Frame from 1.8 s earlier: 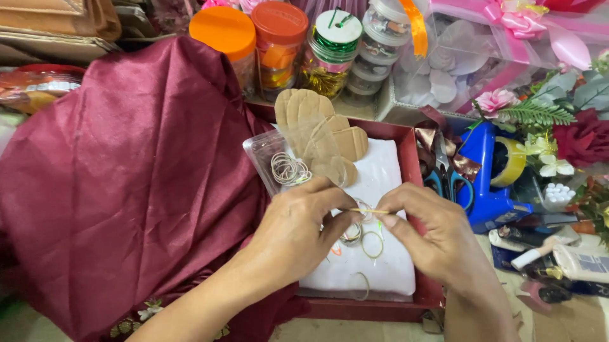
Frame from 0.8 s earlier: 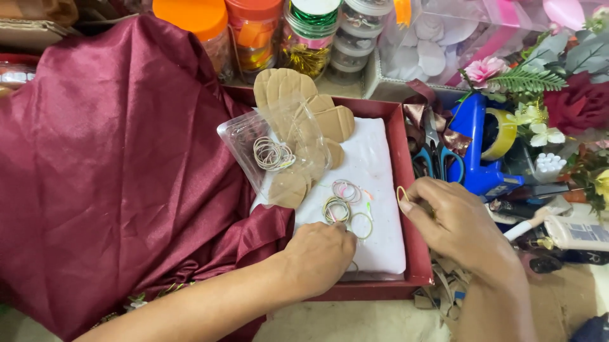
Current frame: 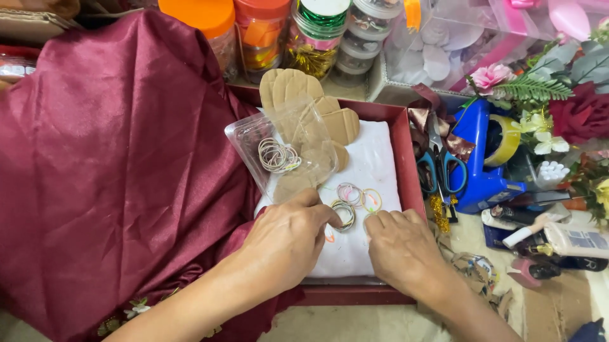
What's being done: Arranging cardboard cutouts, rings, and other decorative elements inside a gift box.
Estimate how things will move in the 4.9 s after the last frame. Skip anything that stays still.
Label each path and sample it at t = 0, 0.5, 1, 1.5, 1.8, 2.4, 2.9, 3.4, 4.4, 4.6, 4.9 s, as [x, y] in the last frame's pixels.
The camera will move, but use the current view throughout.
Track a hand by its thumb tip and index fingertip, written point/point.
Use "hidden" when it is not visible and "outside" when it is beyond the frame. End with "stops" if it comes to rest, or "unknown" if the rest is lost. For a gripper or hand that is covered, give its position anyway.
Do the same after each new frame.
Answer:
thin green ring: [369, 220] hidden hidden hidden hidden hidden [352, 234] [379, 230] hidden hidden hidden
thin brown ring: hidden hidden hidden hidden [319, 264] [327, 243] hidden hidden hidden hidden hidden
left hand: [320, 229]/[339, 222] [351, 250]/[355, 234] [322, 212]/[327, 198] [322, 212]/[327, 202] [322, 219]/[326, 216] [319, 229]/[309, 234] [345, 238]/[333, 245] [352, 246]/[346, 249] [274, 172]/[285, 145] [268, 167]/[277, 145] [283, 178]/[294, 175]
right hand: [378, 238]/[376, 238] [381, 243]/[384, 250] [333, 268]/[338, 270] [338, 266]/[333, 258] [338, 248]/[343, 239] [346, 240]/[343, 235] [380, 226]/[382, 232] [419, 219]/[419, 220] [389, 224]/[382, 216] [391, 223]/[384, 216] [398, 212]/[392, 200]

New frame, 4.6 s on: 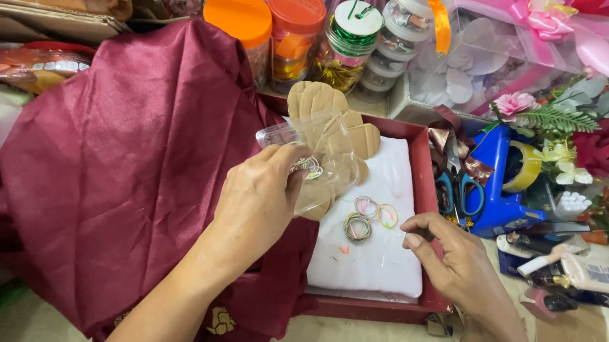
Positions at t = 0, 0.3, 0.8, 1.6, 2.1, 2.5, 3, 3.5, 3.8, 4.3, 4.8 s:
bunch of green and white rings: [358, 227] [358, 227] [358, 227] [358, 227] [358, 227] [358, 227] [366, 221] [375, 214] [391, 227] [397, 224] [399, 227]
left hand: [299, 175]/[309, 155] [307, 187]/[317, 185] [306, 155]/[310, 160] [298, 151]/[305, 146] [304, 150]/[303, 146] [309, 153]/[313, 150] [356, 234]/[355, 227] [370, 230]/[367, 229] [377, 230]/[378, 231] [378, 225]/[381, 227] [384, 234]/[386, 232]
right hand: [411, 240]/[404, 232] [421, 229]/[414, 217] [455, 216]/[443, 202] [359, 175]/[360, 168] [335, 166]/[337, 160] [404, 213]/[407, 211] [399, 215]/[395, 204] [397, 230]/[389, 208] [396, 228]/[391, 224] [403, 222]/[396, 218] [400, 223]/[395, 220]

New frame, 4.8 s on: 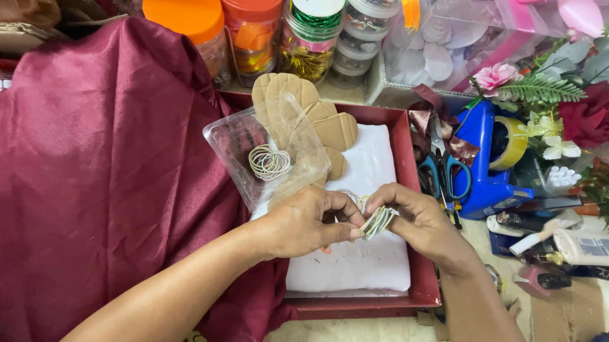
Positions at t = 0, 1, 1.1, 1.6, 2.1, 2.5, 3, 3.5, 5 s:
bunch of green and white rings: [378, 221] [364, 212] [364, 209] [360, 206] [362, 207] [300, 157] [268, 163] stops
bunch of small pinkish rings: [345, 204] [345, 204] [345, 204] [345, 204] [345, 204] [345, 204] [345, 204] hidden [369, 209]
left hand: [358, 233]/[361, 230] [362, 222]/[357, 223] [360, 216]/[354, 220] [364, 217]/[351, 223] [357, 210]/[345, 217] [289, 164]/[269, 173] [308, 195]/[310, 184] [352, 199]/[352, 193] [354, 200]/[345, 193]
right hand: [376, 218]/[370, 216] [370, 216]/[359, 208] [381, 214]/[368, 193] [370, 224]/[373, 221] [522, 219]/[499, 214] [525, 232]/[529, 219] [390, 209]/[389, 204] [383, 203]/[387, 197] [381, 198]/[373, 189]

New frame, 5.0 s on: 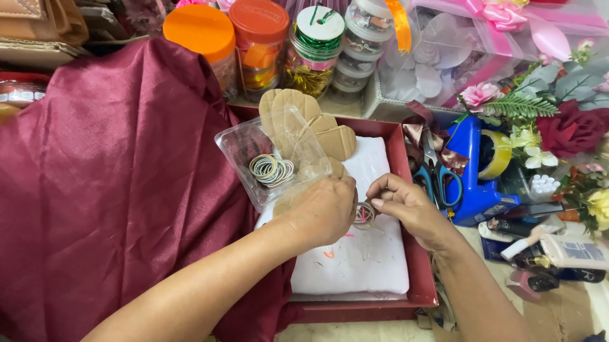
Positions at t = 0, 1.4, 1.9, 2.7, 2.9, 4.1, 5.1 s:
clear plastic container: [273, 161] [273, 161] [273, 161] [273, 161] [273, 161] [275, 154] outside
bunch of small pinkish rings: [364, 214] [397, 213] [394, 206] [389, 194] [378, 187] hidden hidden
left hand: [350, 205]/[342, 198] [340, 223]/[338, 216] [333, 227]/[334, 217] [329, 205]/[327, 198] [332, 210]/[332, 202] [345, 203]/[340, 203] [342, 215]/[343, 203]
right hand: [375, 204]/[367, 195] [405, 210]/[394, 195] [375, 221]/[363, 210] [399, 197]/[386, 185] [390, 184]/[376, 171] [311, 149]/[308, 142] outside

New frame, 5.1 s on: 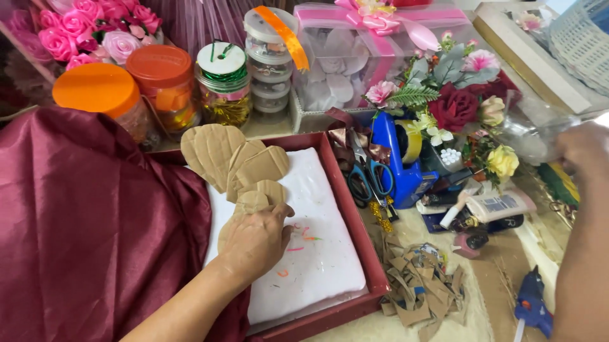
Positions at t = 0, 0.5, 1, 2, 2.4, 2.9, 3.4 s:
small scalloped cardboard cutout: [253, 206] [253, 206] [253, 206] [253, 206] [253, 206] [246, 219] [252, 214]
left hand: [287, 228]/[286, 217] [286, 226]/[284, 215] [278, 232]/[274, 221] [286, 236]/[285, 229] [224, 235]/[222, 232] [229, 254]/[211, 233] [248, 243]/[232, 215]

